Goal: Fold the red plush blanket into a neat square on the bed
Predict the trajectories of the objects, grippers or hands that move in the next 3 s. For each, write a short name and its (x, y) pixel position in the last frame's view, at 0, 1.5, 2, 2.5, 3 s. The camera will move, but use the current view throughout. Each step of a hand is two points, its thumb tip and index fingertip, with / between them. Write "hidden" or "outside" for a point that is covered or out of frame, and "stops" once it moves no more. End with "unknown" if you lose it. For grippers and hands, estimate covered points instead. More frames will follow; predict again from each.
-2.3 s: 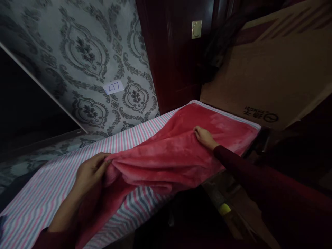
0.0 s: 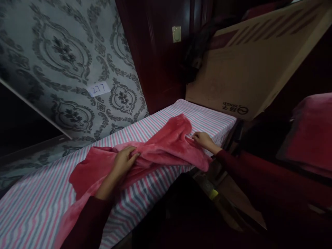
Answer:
red plush blanket: (143, 158) (130, 133) (131, 144) stops
left hand: (139, 152)/(139, 152) (86, 112)/(87, 115) (88, 115)/(90, 115) (94, 121)/(97, 122) (99, 125)/(101, 128)
right hand: (192, 136)/(191, 139) (189, 59)/(190, 62) (190, 92)/(190, 89) (186, 98)/(183, 94) (185, 99)/(185, 98)

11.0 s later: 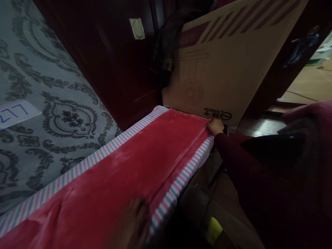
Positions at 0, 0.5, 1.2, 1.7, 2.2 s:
red plush blanket: (112, 185) (117, 180) (116, 184) (115, 186) (109, 205)
left hand: (140, 215)/(148, 206) (143, 210)/(148, 198) (151, 209)/(148, 196) (145, 207)/(149, 204) (122, 243)/(126, 230)
right hand: (207, 121)/(210, 121) (207, 119)/(207, 120) (212, 126)/(214, 124) (213, 125)/(213, 122) (192, 139)/(187, 132)

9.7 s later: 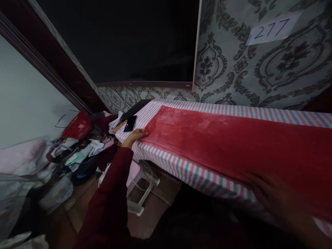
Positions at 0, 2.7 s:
red plush blanket: (244, 149) (253, 147)
right hand: (254, 183)/(243, 176) (246, 177)/(231, 166)

